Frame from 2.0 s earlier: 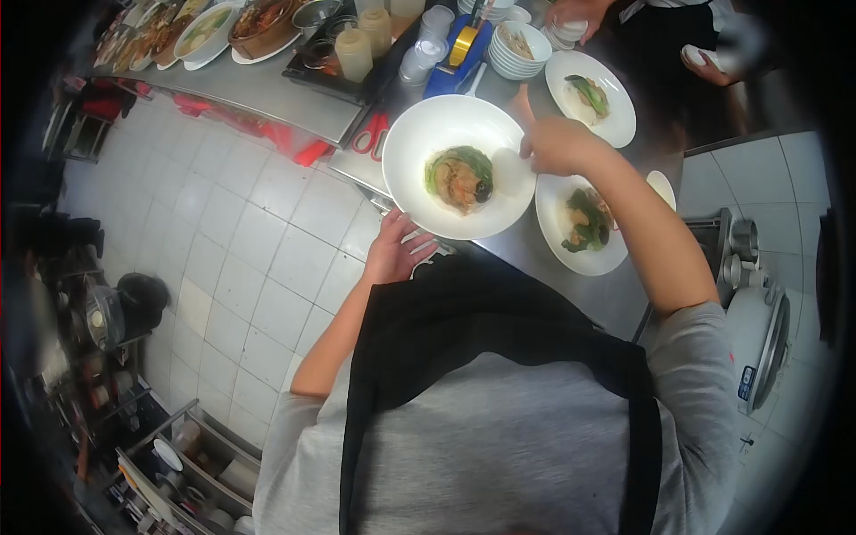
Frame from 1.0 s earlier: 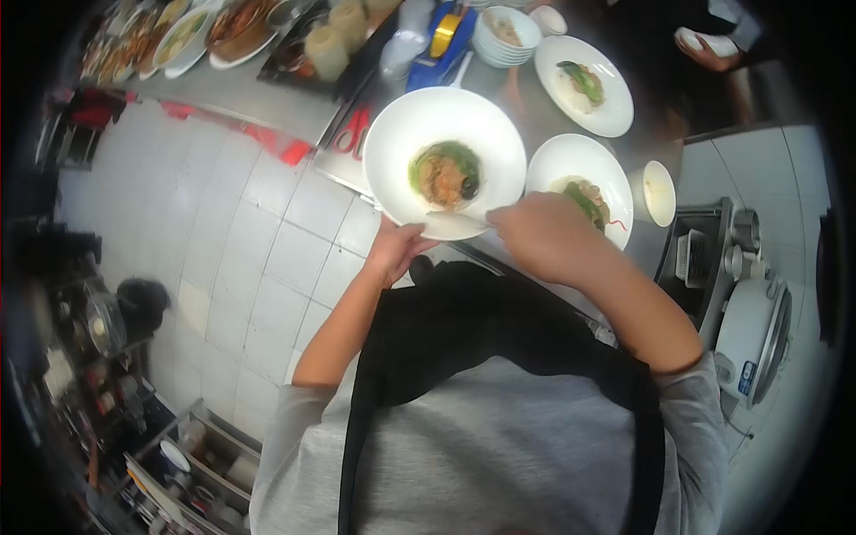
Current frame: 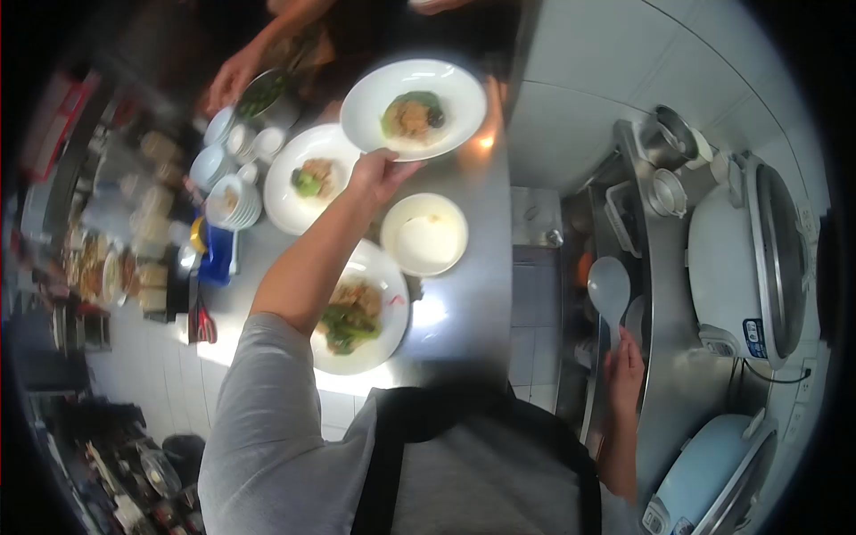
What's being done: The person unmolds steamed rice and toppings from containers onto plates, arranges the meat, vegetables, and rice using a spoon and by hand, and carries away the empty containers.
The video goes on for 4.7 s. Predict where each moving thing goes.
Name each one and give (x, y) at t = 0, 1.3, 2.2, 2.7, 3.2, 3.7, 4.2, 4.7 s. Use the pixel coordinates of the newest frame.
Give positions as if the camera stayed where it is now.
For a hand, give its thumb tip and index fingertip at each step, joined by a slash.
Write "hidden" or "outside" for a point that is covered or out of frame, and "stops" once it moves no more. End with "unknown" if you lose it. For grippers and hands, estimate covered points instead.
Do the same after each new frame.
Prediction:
white plate with rice, meat, greens and mushroom: (413, 110) (393, 136) stops
large white plate: (350, 308) (342, 306) (267, 317) (344, 282) (383, 284) (365, 265) (364, 271) (359, 261)
translucent white rice paddle: (610, 297) (508, 193) (436, 251) (369, 232) (390, 236) (385, 261) (356, 245) (330, 274)
white paper bowl: (424, 235) (457, 252) (399, 320) (350, 378) stops
left hand: (393, 154)/(398, 151) (310, 344)/(308, 335) (212, 351)/(230, 336) (262, 262)/(279, 252) (306, 245)/(318, 238) (285, 232)/(298, 221) (289, 233)/(302, 224) (291, 216)/(305, 207)
right hand: (625, 340)/(617, 327) (494, 251)/(500, 235) (435, 307)/(444, 286) (426, 254)/(405, 231) (438, 246)/(420, 233) (423, 273)/(406, 259) (413, 250)/(382, 240) (389, 252)/(348, 264)

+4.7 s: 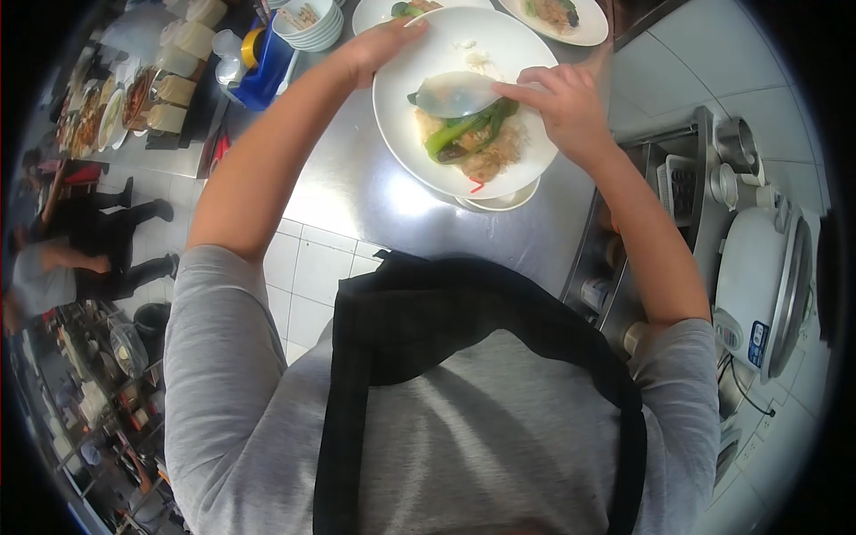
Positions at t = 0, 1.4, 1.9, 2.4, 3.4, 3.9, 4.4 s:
large white plate: (467, 104) (467, 104) (468, 99) (478, 95) (500, 84) (493, 76) (480, 76)
translucent white rice paddle: (465, 94) (508, 63) (513, 131) (512, 152) (489, 172) (488, 175) (546, 106)
left hand: (427, 25)/(431, 28) (424, 36)/(422, 26) (412, 35)/(412, 27) (413, 35)/(406, 22) (427, 35)/(430, 15) (401, 35)/(404, 11) (380, 37)/(383, 17)
right hand: (545, 97)/(499, 89) (578, 106)/(542, 80) (570, 182)/(555, 156) (549, 209)/(539, 178) (550, 214)/(519, 180) (548, 230)/(524, 195) (611, 184)/(589, 134)

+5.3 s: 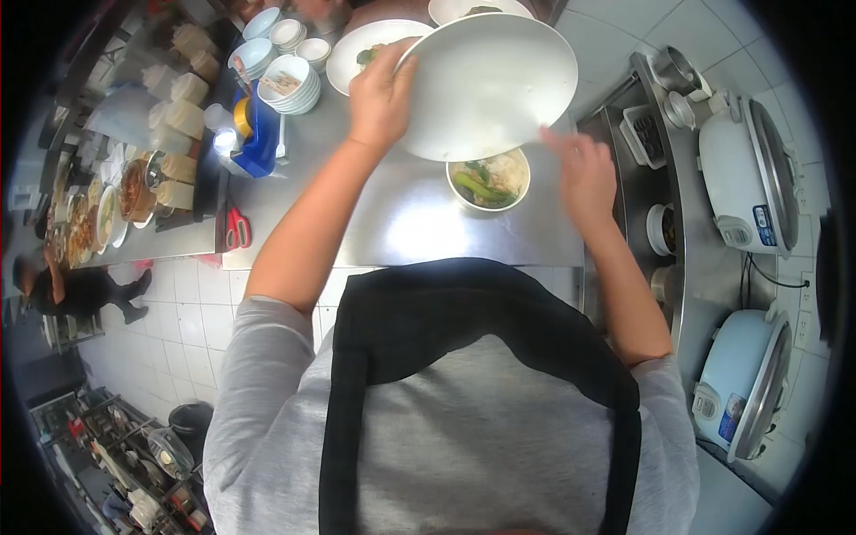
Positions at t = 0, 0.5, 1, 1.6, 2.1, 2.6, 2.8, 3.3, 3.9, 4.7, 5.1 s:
large white plate: (484, 87) (467, 73) (316, 198) (318, 191) stops
translucent white rice paddle: (514, 118) (534, 91) (527, 119) (519, 151) (503, 163) (498, 163) (495, 170) (485, 176) (473, 154) (468, 176) (684, 77)
left hand: (412, 60)/(414, 45) (382, 47)/(383, 33) (259, 243)/(257, 238) (330, 265)/(328, 259) (456, 188)/(439, 166) (479, 207)/(466, 190) (477, 204)/(464, 185) (457, 191)/(443, 163) (450, 190)/(439, 163) (461, 195)/(450, 164) (449, 198)/(427, 176)
right hand: (573, 165)/(546, 131) (598, 144)/(577, 113) (545, 218)/(531, 188) (565, 204)/(555, 173) (547, 202)/(546, 187) (544, 191)/(543, 186) (529, 199)/(528, 195) (501, 166)/(503, 165) (504, 148)/(498, 148) (497, 167)/(484, 170) (720, 99)/(708, 81)

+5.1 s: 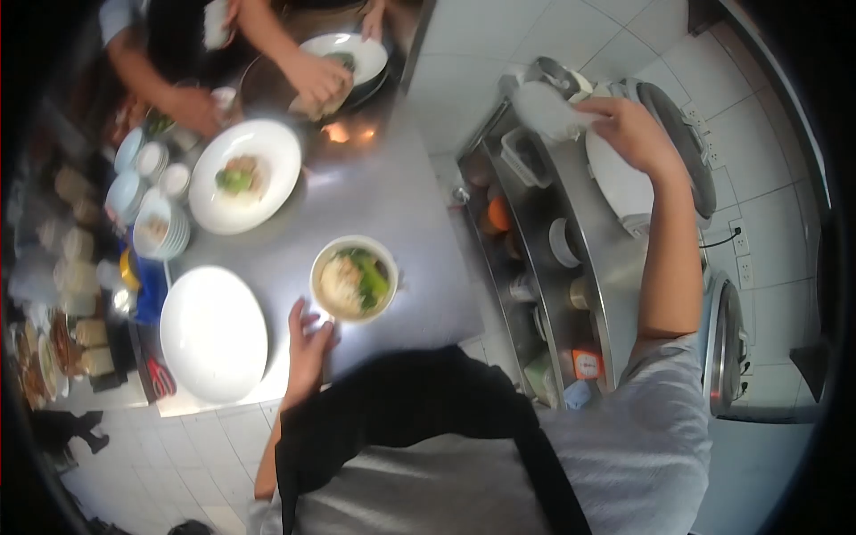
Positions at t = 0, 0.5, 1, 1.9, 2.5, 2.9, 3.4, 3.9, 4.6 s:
white paper bowl: (354, 280) (354, 280) (354, 280) (354, 280) (354, 280) (354, 280) (349, 273) (342, 278) (240, 355)
round metal mold: (558, 123) (558, 123) (547, 126) (410, 272) (344, 287) (337, 281) (348, 272) (335, 279) (242, 347)
left hand: (326, 325)/(302, 303) (308, 313)/(279, 312) (488, 206)/(445, 187) (321, 316)/(306, 300) (319, 322)/(310, 305) (318, 319)/(299, 294) (332, 313)/(302, 276) (315, 304)/(304, 286) (208, 409)/(213, 346)
right hand: (600, 125)/(582, 107) (571, 61)/(574, 59) (554, 152)/(554, 145) (430, 253)/(404, 234) (327, 276)/(311, 238) (348, 298)/(316, 253) (360, 299)/(326, 253) (341, 293)/(310, 262) (227, 335)/(209, 301)

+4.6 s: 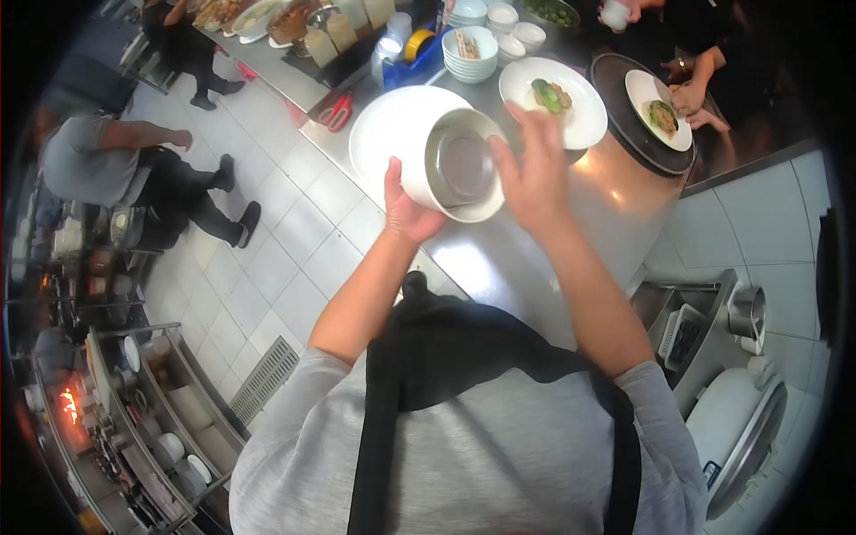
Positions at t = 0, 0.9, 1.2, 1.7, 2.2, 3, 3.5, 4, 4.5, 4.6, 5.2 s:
large white plate: (408, 144) (408, 144) (408, 144) (408, 144) (408, 144) (408, 144) (408, 144) (417, 144) (428, 136) (431, 137) (425, 154)
white paper bowl: (455, 166) (372, 119) (359, 98) (380, 86) (386, 100) (372, 68) (552, 226) stops
round metal mold: (464, 165) hidden hidden hidden hidden (400, 137) (419, 148) (438, 159) (447, 154) (440, 153) (404, 152)
left hand: (388, 154)/(443, 138) (391, 133)/(391, 65) (333, 136)/(361, 77) (343, 116)/(371, 61) (372, 127)/(402, 90) (374, 72)/(371, 67) (547, 187)/(551, 198) (369, 160)/(368, 151) (399, 103)/(399, 97) (402, 102)/(401, 94) (366, 136)/(373, 134)
right hand: (495, 141)/(505, 116) (411, 105)/(383, 81) (412, 101)/(382, 76) (431, 99)/(401, 70) (436, 112)/(415, 87) (431, 111)/(410, 90) (390, 158)/(396, 138) (474, 139)/(442, 126) (468, 134)/(481, 142) (451, 129)/(480, 132) (394, 146)/(401, 125)

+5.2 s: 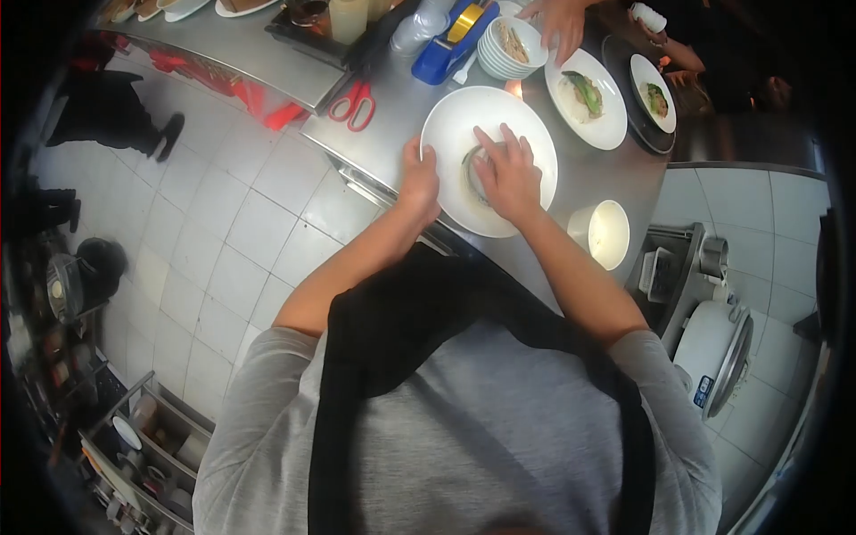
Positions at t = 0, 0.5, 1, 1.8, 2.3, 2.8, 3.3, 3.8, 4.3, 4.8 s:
round metal mold: (490, 171) (494, 171) (491, 171) (487, 173) (517, 167) (641, 250) (628, 247) (614, 236) (598, 237) (598, 237)
small round metal mold insert: hidden hidden hidden hidden hidden (483, 185) (520, 154) (609, 236) (591, 238) (591, 238)
left hand: (428, 146)/(427, 139) (430, 145)/(425, 136) (467, 170)/(485, 167) (471, 170)/(486, 167) (472, 134)/(512, 97) (479, 177)/(531, 189) (528, 175)/(588, 154) (625, 242)/(641, 194) (582, 232)/(581, 200) (453, 253)/(413, 242)
right hand: (476, 163)/(478, 135) (504, 193)/(514, 161) (513, 200)/(510, 186) (507, 202)/(503, 187) (548, 199)/(541, 182) (659, 262)/(655, 251) (655, 258)/(651, 251) (647, 260)/(634, 251) (724, 268)/(727, 268) (743, 283)/(744, 283)

